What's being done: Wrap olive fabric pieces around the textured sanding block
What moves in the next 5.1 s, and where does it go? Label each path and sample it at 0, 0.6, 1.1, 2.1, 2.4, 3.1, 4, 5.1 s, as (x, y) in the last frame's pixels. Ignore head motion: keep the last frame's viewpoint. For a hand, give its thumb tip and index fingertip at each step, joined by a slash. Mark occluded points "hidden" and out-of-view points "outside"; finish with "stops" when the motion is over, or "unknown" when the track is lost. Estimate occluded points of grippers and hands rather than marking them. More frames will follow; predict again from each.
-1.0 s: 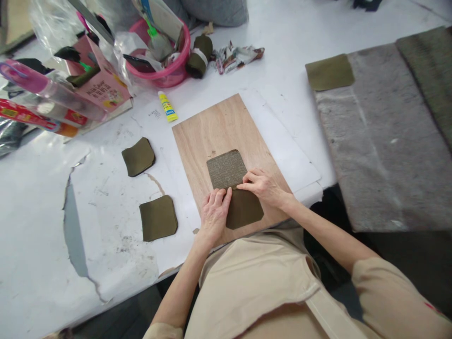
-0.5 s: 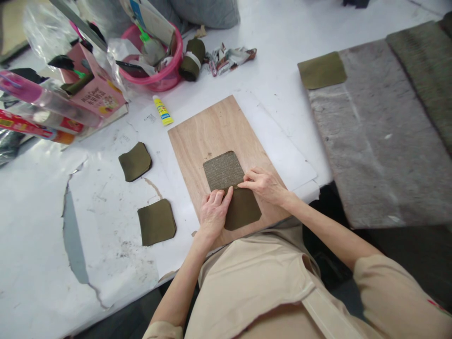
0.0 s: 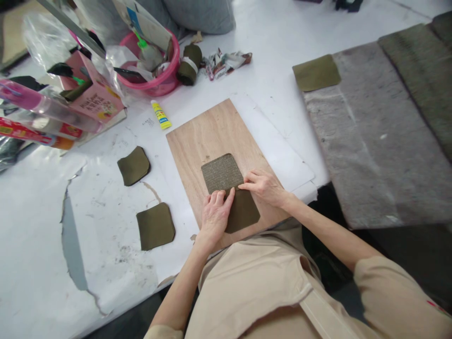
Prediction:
olive fabric piece: (239, 209) (240, 209) (239, 209) (238, 209) (235, 208) (237, 211) (188, 216) (159, 224)
left hand: (225, 203)/(233, 190) (227, 202)/(237, 188) (230, 202)/(239, 187) (219, 208)/(223, 195) (211, 210)/(212, 205) (213, 208)/(215, 204) (169, 212)/(175, 208) (145, 227)/(135, 225)
right hand: (245, 187)/(239, 188) (248, 185)/(242, 182) (248, 187)/(243, 186) (254, 190)/(243, 187) (255, 185)/(248, 185) (242, 190)/(245, 191) (241, 194)/(244, 190) (230, 192)/(227, 191)

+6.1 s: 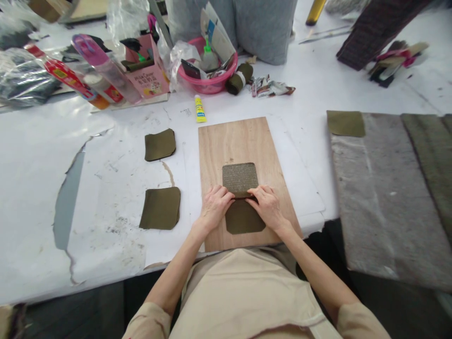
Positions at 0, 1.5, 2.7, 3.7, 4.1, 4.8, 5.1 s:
left hand: (234, 200)/(232, 199) (227, 198)/(231, 196) (225, 200)/(232, 196) (220, 202)/(227, 196) (229, 204)/(235, 197) stops
right hand: (249, 199)/(248, 194) (242, 196)/(236, 196) (242, 197)/(234, 196) (240, 198)/(235, 196) (241, 196)/(236, 197) (247, 196)/(244, 195) (250, 195)/(246, 195)

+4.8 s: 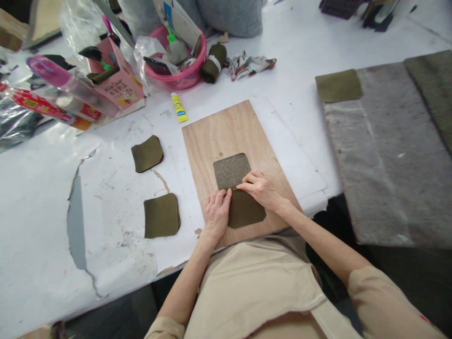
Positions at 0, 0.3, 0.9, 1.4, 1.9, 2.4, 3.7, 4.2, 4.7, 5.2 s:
left hand: (227, 201)/(232, 190) (227, 201)/(233, 189) (228, 200)/(239, 187) (231, 199)/(242, 186) (234, 197)/(246, 185) (237, 197)/(249, 184) (227, 202)/(232, 191) (217, 203)/(219, 199) (214, 205)/(218, 199) (235, 198)/(236, 201)
right hand: (242, 188)/(239, 189) (245, 187)/(241, 188) (252, 186)/(246, 186) (254, 185)/(247, 185) (258, 184)/(252, 184) (260, 186)/(252, 185) (262, 190)/(251, 185) (250, 189)/(248, 186) (251, 189)/(251, 192) (250, 200)/(250, 189)

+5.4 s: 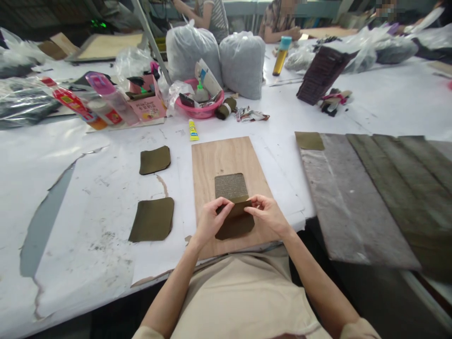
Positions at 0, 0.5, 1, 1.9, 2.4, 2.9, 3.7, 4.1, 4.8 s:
olive fabric piece: (235, 219) (234, 230) (234, 250) (227, 235) (226, 235) (227, 233) (244, 224) (245, 222) (237, 235)
left hand: (232, 205)/(231, 210) (227, 215)/(225, 222) (228, 235)/(225, 239) (219, 229)/(222, 231) (218, 226)/(221, 230) (224, 237)/(226, 238) (243, 244)/(247, 240) (240, 242)/(245, 233) (230, 228)/(230, 229)
right hand: (245, 208)/(246, 205) (245, 217)/(247, 215) (247, 239)/(251, 232) unknown

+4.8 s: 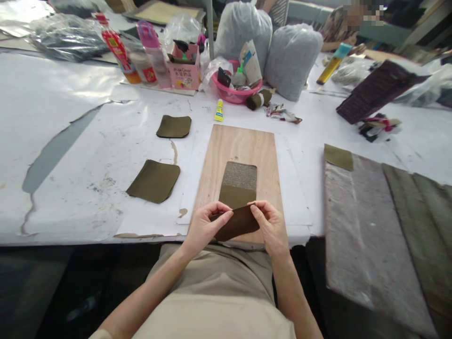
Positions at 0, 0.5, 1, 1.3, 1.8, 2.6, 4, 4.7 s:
olive fabric piece: (237, 222) (240, 220) (237, 221) (236, 222) (234, 222) (228, 221) (230, 230) (228, 233)
left hand: (231, 212)/(230, 215) (226, 205)/(225, 213) (225, 201)/(229, 205) (234, 208)/(231, 211) (229, 206)/(227, 210) (226, 201)/(223, 205) (232, 212)/(236, 210) (234, 212)/(232, 216)
right hand: (253, 206)/(250, 207) (261, 201)/(255, 205) (258, 201)/(252, 208) (256, 202)/(252, 210) (248, 208)/(248, 210) (246, 209)/(247, 213) (239, 215)/(239, 218) (236, 218)/(235, 223)

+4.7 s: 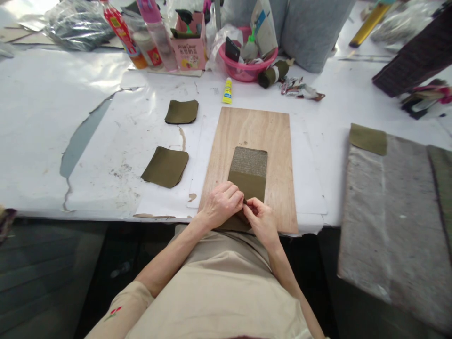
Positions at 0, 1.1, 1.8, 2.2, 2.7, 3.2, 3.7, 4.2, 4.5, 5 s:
olive fabric piece: (236, 218) (231, 209) (231, 206) stops
left hand: (242, 198)/(240, 202) (240, 188)/(242, 187) (238, 199)/(241, 195) (238, 200)/(241, 196) (237, 199)/(242, 193) (238, 200)/(245, 193) (240, 201)/(248, 195) (239, 201)/(247, 195) (238, 202)/(243, 196) (238, 200)/(238, 199)
right hand: (243, 204)/(242, 209) (253, 205)/(255, 210) (250, 196)/(249, 197) (250, 196)/(249, 196) (254, 200)/(249, 198) (256, 202)/(248, 198) (257, 204)/(249, 198) (262, 204)/(254, 201) (254, 200)/(250, 196) (249, 195)/(250, 198)

